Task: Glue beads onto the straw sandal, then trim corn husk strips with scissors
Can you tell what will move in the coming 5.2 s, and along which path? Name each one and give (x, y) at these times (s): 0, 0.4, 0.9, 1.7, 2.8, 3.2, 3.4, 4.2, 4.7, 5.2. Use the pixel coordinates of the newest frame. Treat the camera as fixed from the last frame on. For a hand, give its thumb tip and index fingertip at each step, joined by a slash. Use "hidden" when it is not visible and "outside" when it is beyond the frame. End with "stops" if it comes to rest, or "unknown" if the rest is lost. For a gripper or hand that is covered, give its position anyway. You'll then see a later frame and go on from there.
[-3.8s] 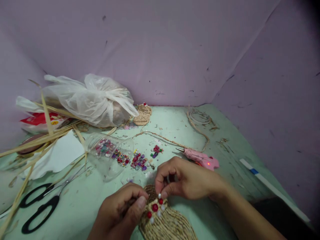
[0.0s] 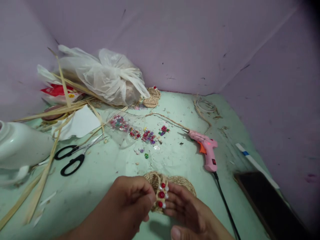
woven straw sandal with red and white beads: (169, 191) (166, 187) (166, 187) (165, 187) (176, 174) stops
left hand: (155, 199)/(153, 209) (149, 177)/(146, 187) (146, 182)/(145, 191) (149, 178)/(142, 189) (133, 154)/(138, 156) (147, 178)/(147, 184) (147, 176)/(144, 183) (149, 171)/(145, 180) stops
right hand: outside/(161, 186) (168, 227)/(156, 182) (166, 226)/(153, 179) (166, 229)/(152, 179) unknown

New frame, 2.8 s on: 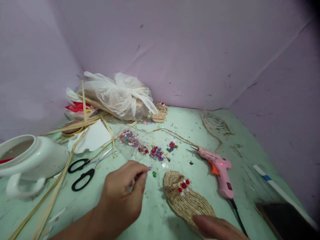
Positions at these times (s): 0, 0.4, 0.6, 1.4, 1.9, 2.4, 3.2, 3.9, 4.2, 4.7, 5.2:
small shiny pale pink bead: hidden hidden hidden hidden hidden hidden (165, 144) (167, 146) (170, 150) (174, 158) (172, 159)
left hand: (143, 173)/(148, 175) (156, 200)/(157, 208) (157, 198)/(154, 206) (159, 192)/(153, 203) (160, 193)/(154, 204) (159, 191)/(153, 203) (157, 190)/(153, 201) (156, 189)/(152, 202) (154, 175)/(157, 175) (171, 158)/(172, 166) (168, 156)/(166, 164)

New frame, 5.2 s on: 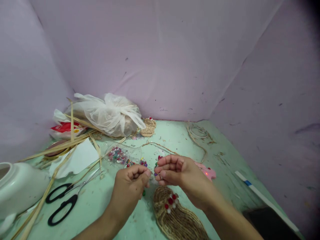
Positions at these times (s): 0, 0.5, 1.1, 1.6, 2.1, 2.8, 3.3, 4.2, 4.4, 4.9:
small shiny pale pink bead: (155, 175) (153, 175) (153, 175) (153, 177) (164, 163) (152, 173) (154, 174) stops
right hand: (156, 174)/(160, 165) (151, 179)/(154, 171) (149, 179)/(155, 178) (154, 178)/(156, 180) (164, 167)/(165, 169) (150, 176)/(155, 179) (153, 176)/(156, 177) (155, 170)/(159, 176) (154, 174)/(157, 179) (156, 175)/(157, 180)

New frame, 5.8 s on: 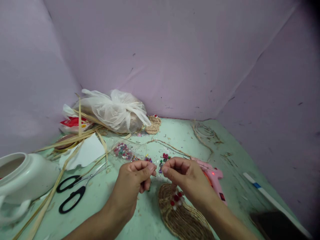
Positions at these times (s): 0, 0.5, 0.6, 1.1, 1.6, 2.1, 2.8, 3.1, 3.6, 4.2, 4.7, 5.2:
left hand: (155, 164)/(154, 174) (162, 173)/(162, 182) (160, 174)/(162, 181) (156, 171)/(157, 170) (160, 169)/(156, 173) (155, 165)/(151, 170) (151, 174)/(157, 176) (151, 175)/(157, 177) (151, 177)/(161, 178) (156, 172)/(153, 181) (153, 171)/(147, 177) (155, 166)/(153, 173)
right hand: (162, 167)/(165, 174) (160, 166)/(163, 170) (160, 166)/(164, 170) (163, 161)/(167, 166) (160, 165)/(163, 170) (160, 165)/(161, 172) (161, 169)/(159, 178) (162, 170)/(159, 176) (162, 170)/(157, 178) (162, 168)/(160, 178) (156, 176)/(153, 168) (161, 165)/(162, 172)

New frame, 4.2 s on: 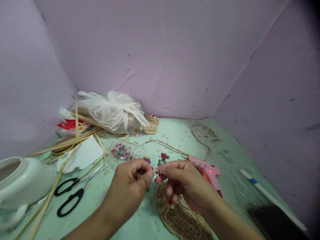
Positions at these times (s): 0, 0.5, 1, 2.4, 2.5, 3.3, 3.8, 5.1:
small shiny pale pink bead: (157, 172) (154, 172) (158, 169) (159, 170) (158, 169) (171, 156) (171, 155) hidden
left hand: (153, 171)/(151, 181) (150, 171)/(144, 177) (152, 166)/(150, 173) (157, 168)/(154, 175) (158, 169)/(156, 179) (150, 187)/(152, 190) (151, 187)/(153, 191) (153, 188)/(156, 195)
right hand: (159, 168)/(157, 178) (153, 176)/(150, 168) (157, 164)/(159, 171) (158, 165)/(159, 174) (160, 164)/(160, 170) (173, 156)/(171, 156) (174, 154)/(171, 153) (161, 158)/(154, 157)

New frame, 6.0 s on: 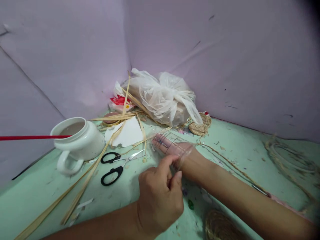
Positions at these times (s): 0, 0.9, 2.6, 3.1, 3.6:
left hand: (175, 173)/(178, 160) (172, 169)/(168, 166) (179, 179)/(182, 180) (182, 186)/(184, 189) (181, 183)/(181, 186)
right hand: (169, 156)/(153, 143) (219, 168)/(210, 170) (302, 193)/(299, 191) outside/(312, 225) (236, 210)/(228, 210)

